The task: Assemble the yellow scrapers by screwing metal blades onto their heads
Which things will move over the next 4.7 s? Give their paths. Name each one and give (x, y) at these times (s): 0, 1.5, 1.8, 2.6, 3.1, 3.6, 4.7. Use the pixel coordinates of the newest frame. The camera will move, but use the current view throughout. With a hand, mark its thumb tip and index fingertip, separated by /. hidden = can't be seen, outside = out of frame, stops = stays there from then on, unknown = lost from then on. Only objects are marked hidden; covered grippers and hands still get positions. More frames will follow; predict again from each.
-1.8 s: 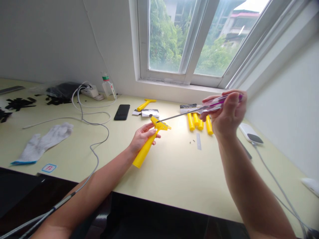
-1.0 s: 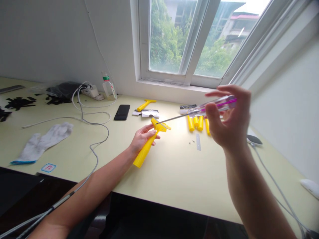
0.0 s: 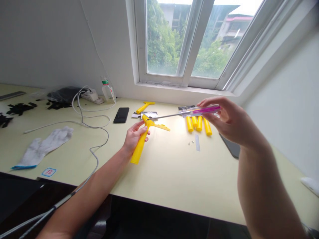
screwdriver with clear purple handle: (188, 113) (184, 112) (183, 112) (182, 115) (182, 113) (182, 116) (180, 115)
right hand: (202, 114)/(201, 106) (196, 109)/(198, 98) (195, 109)/(195, 101) (193, 112)/(196, 100) (193, 112)/(196, 101) (192, 113)/(195, 104) (192, 113)/(193, 107)

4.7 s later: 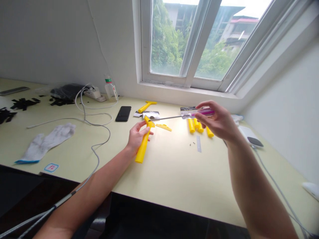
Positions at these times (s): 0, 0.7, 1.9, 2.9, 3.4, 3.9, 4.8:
yellow scraper: (145, 141) (146, 139) (143, 136) (142, 126) (147, 127) (150, 130) (146, 128)
screwdriver with clear purple handle: (184, 116) (157, 145) (159, 149) stops
black and white cardboard sleeve: (152, 115) (152, 115) (153, 111) (157, 137) (162, 139) (162, 146) (152, 139)
left hand: (152, 127)/(149, 122) (149, 125)/(147, 118) (143, 121)/(139, 119) (140, 120)/(143, 120) (145, 120)/(145, 122) (148, 120)/(145, 122) (143, 118)/(145, 124)
right hand: (197, 115)/(198, 109) (166, 152)/(165, 144) (157, 119)/(157, 107) (163, 147)/(155, 127) (167, 144)/(158, 128) (166, 149)/(157, 128) (159, 145)/(154, 132)

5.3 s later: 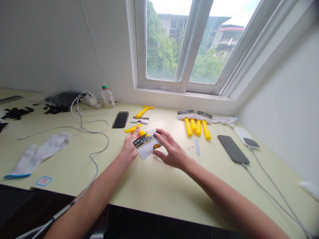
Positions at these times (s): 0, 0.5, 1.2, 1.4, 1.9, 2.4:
yellow scraper: (144, 135) (146, 136) (143, 133) (145, 134) (156, 144) (169, 154)
black and white cardboard sleeve: (148, 144) (151, 141) (151, 140) (153, 143) (153, 142) (157, 134)
right hand: (155, 152)/(155, 133) (155, 151)/(155, 130) (162, 140)/(158, 130) (160, 144)/(158, 131) (157, 146)/(156, 134) (163, 139)/(162, 127)

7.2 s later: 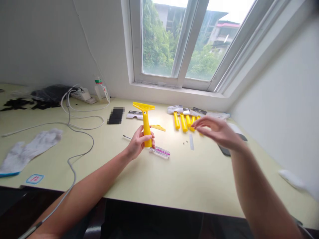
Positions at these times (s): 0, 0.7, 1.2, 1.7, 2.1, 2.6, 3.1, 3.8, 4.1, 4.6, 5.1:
yellow scraper: (146, 123) (151, 127) (151, 129) (151, 129) (152, 129) (153, 130) (154, 129) (155, 131) stops
flat metal blade: (192, 142) (192, 142) (191, 144) (192, 144) (192, 145) (191, 144) (194, 145) (196, 162) (195, 171) (196, 188) (198, 198)
left hand: (153, 137)/(150, 129) (157, 142)/(155, 133) (157, 142)/(154, 134) (157, 143)/(154, 135) (159, 144)/(156, 136) (159, 145)/(158, 136) (159, 144)/(157, 136) (160, 146)/(159, 138) stops

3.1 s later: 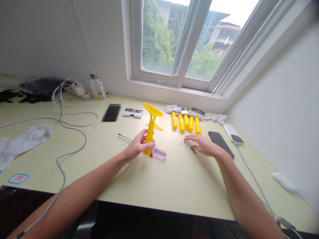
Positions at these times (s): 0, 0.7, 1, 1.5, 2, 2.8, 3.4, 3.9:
yellow scraper: (151, 128) (152, 130) (152, 129) (153, 130) (153, 130) (153, 130) (156, 134) (156, 141)
flat metal blade: (191, 145) (193, 164) (192, 173) (192, 191) (194, 202) (197, 204) (199, 178) (175, 121)
left hand: (156, 144)/(154, 135) (157, 145)/(156, 137) (157, 145)/(156, 137) (158, 146)/(156, 138) (158, 147)/(156, 138) (158, 147)/(156, 138) (158, 151)/(159, 141) (153, 155)/(159, 145)
right hand: (192, 147)/(184, 141) (192, 168)/(188, 153) (191, 177)/(186, 159) (191, 199)/(183, 173) (194, 207)/(184, 180) (196, 210)/(185, 183) (195, 169)/(194, 153) (170, 118)/(171, 108)

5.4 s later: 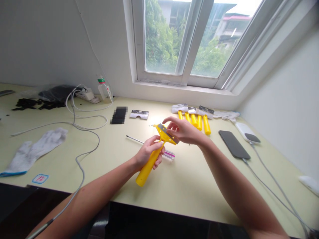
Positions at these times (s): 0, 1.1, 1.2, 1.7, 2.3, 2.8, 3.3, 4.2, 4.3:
yellow plastic clamp plate: hidden hidden hidden hidden hidden hidden (171, 126) (168, 127) (164, 131)
right hand: (168, 131)/(163, 126) (168, 131)/(163, 125) (168, 131)/(164, 124) (169, 132)/(163, 125) (168, 131)/(164, 124) (165, 133)/(164, 133) (171, 128)/(171, 130) (170, 129)/(168, 128) (168, 132)/(167, 130)

